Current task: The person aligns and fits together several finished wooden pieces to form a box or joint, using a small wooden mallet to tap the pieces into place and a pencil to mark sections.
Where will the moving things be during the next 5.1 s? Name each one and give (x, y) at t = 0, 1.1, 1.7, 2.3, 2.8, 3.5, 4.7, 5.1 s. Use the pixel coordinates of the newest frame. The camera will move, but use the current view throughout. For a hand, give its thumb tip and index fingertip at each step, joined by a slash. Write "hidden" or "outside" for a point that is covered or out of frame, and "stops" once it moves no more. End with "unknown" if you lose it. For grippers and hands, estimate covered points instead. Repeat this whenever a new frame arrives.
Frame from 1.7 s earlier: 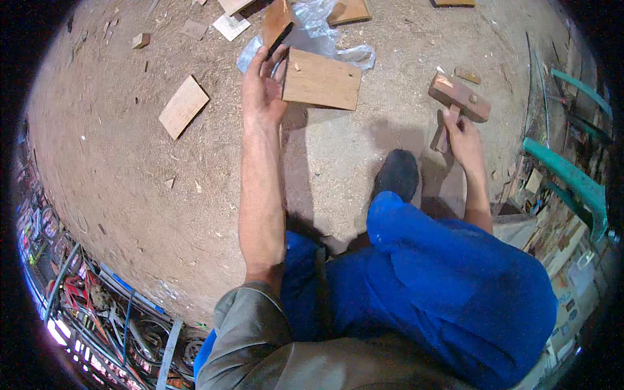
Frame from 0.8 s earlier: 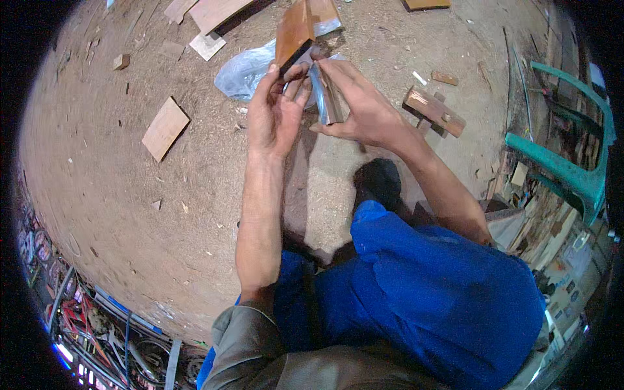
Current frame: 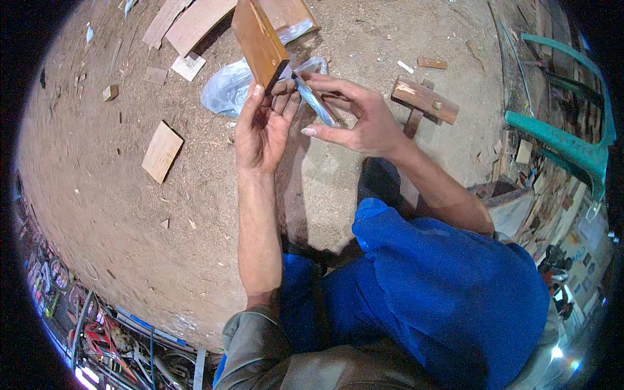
varnished wooden panel with corner holes: (259, 43) (260, 68) (261, 65) (266, 64) (269, 66) (347, 66) (383, 74) (386, 69)
wooden panel with dark edge: (318, 101) (310, 105) (314, 108) (315, 107) (316, 107) hidden (346, 105) (359, 104)
left hand: (251, 92)/(271, 78) (240, 121)/(265, 86) (239, 115)/(256, 83) (243, 108)/(259, 78) (245, 105)/(257, 76) (292, 102)/(295, 67) (346, 95)/(337, 68) (347, 90)/(345, 77)
right hand: (315, 133)/(310, 86) (305, 124)/(314, 101) (304, 129)/(311, 104) (303, 127)/(311, 104) (305, 123)/(307, 101) (353, 107)/(344, 105) (399, 104)/(382, 95) (404, 93)/(385, 90)

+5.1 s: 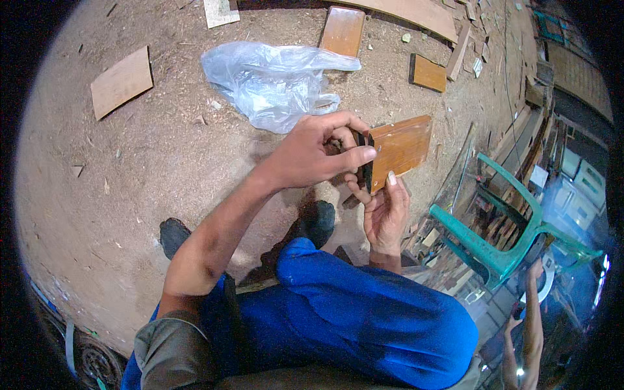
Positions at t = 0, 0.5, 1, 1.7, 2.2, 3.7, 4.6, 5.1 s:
wooden panel with dark edge: (359, 164) (349, 160) (336, 145) (347, 146) (349, 138) hidden hidden hidden
small metal nail: hidden (374, 145) (373, 142) (378, 136) (378, 131) (366, 124) (369, 117) (368, 110)
left hand: (370, 154)/(368, 139) (354, 145)/(356, 136) (354, 145)/(360, 118) (367, 143)/(371, 113) (367, 137)/(370, 104) (360, 131)/(362, 126) (368, 126)/(366, 121) (367, 119)/(365, 115)
right hand: (396, 174)/(377, 159) (393, 174)/(379, 163) (389, 172)/(376, 159) (388, 172)/(379, 157) (378, 174)/(374, 160) (359, 170)/(359, 157) (337, 174)/(351, 153) (343, 164)/(351, 149)

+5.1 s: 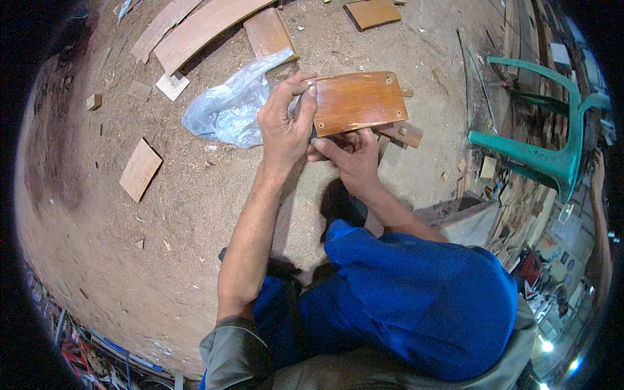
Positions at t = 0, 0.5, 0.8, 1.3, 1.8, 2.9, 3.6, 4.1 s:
varnished wooden panel with corner holes: (359, 102) (356, 93) (353, 87) (348, 80) (349, 79) (354, 80) (355, 83) (353, 86)
small metal nail: (310, 84) (302, 79) (298, 80) (295, 79) (298, 76) (304, 75) (305, 76) (305, 80)
left hand: (314, 92)/(310, 89) (306, 86)/(302, 85) (305, 86)/(299, 88) (301, 85)/(295, 86) (304, 84)/(298, 86) (308, 81)/(303, 80) stops

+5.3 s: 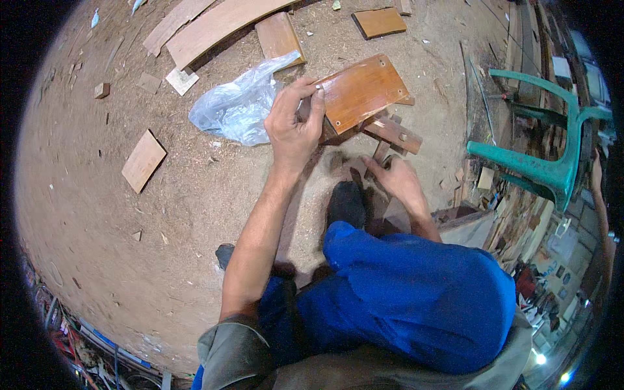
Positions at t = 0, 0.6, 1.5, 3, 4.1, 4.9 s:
wooden mallet: (390, 136) (462, 97) (402, 76) (352, 92) (372, 102) (373, 104)
varnished wooden panel with corner holes: (362, 93) (372, 89) (364, 109) (367, 103) (381, 118) (378, 124)
wooden panel with dark edge: (327, 133) (337, 132) (339, 135) hidden hidden hidden
small metal nail: (319, 88) (331, 86) (331, 86) hidden hidden hidden
left hand: (320, 92)/(314, 91) (333, 93)/(327, 87) (329, 98)/(326, 87) (313, 112)/(306, 102) (347, 112)/(341, 97) (345, 115)/(340, 103)
right hand: (372, 161)/(387, 168) (456, 137)/(454, 135) (411, 130)/(413, 113) (373, 144)/(374, 118) (414, 136)/(407, 119) (411, 138)/(405, 122)

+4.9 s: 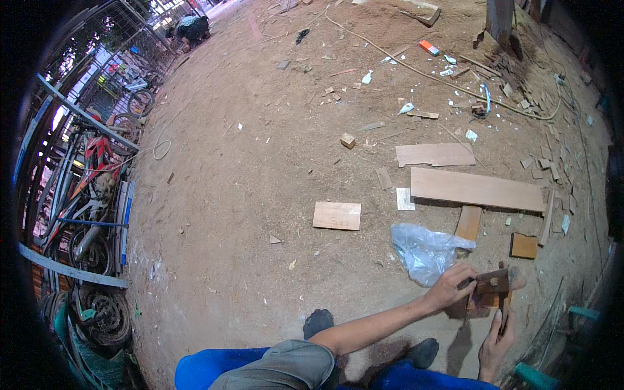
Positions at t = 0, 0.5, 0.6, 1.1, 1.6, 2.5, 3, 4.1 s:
wooden mallet: (496, 285) (520, 276) (521, 280) (505, 267) (508, 269) (507, 282) (504, 305) (470, 326)
varnished wooden panel with corner holes: (487, 301) (489, 290) (491, 295) (485, 287) (486, 289) (467, 267) (470, 268) (472, 265)
wooden panel with dark edge: hidden (463, 295) (465, 299) (461, 293) (459, 292) (449, 281) stops
left hand: (475, 285)/(477, 276) (477, 274)/(477, 269) (479, 276)/(480, 271) (474, 270)/(475, 262) (476, 270)/(476, 260) (457, 256)/(464, 251) stops
right hand: (503, 315)/(504, 305) (512, 314)/(517, 304) (513, 315)/(518, 307) (503, 302)/(508, 292) (505, 303)/(510, 294) (503, 309)/(499, 309) (495, 323)/(502, 323) (460, 283)/(463, 276)

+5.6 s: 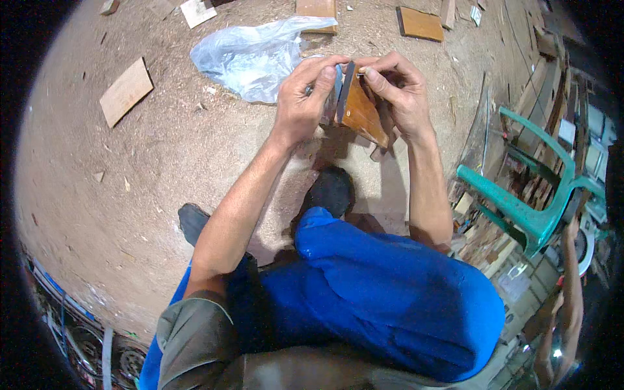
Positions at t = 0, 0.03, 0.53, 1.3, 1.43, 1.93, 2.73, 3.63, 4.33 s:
varnished wooden panel with corner holes: (362, 107) (360, 106) (366, 107) (381, 100) (379, 100) (372, 100) (375, 111) (355, 99) (379, 114)
wooden panel with dark edge: (332, 97) (332, 99) (339, 113) (357, 105) (354, 104) (350, 106) (346, 94) (329, 86) (340, 93)
small metal nail: (360, 73) (359, 72) (372, 80) (368, 78) (369, 77) (363, 75) hidden hidden hidden
left hand: (336, 70)/(346, 61) (337, 70)/(346, 61) (350, 74)/(358, 63) (359, 75)/(370, 68) (357, 73)/(369, 68) (357, 72)/(365, 68) (356, 83)/(356, 73) (351, 82)/(354, 73) (356, 96)/(356, 81)
right hand: (366, 76)/(365, 72) (365, 75)/(364, 71) (380, 78)/(375, 74) (385, 72)/(390, 66) (385, 70)/(389, 64) (377, 67)/(381, 62) (372, 73)/(378, 68) (369, 91)/(378, 76) (380, 95)/(380, 87)

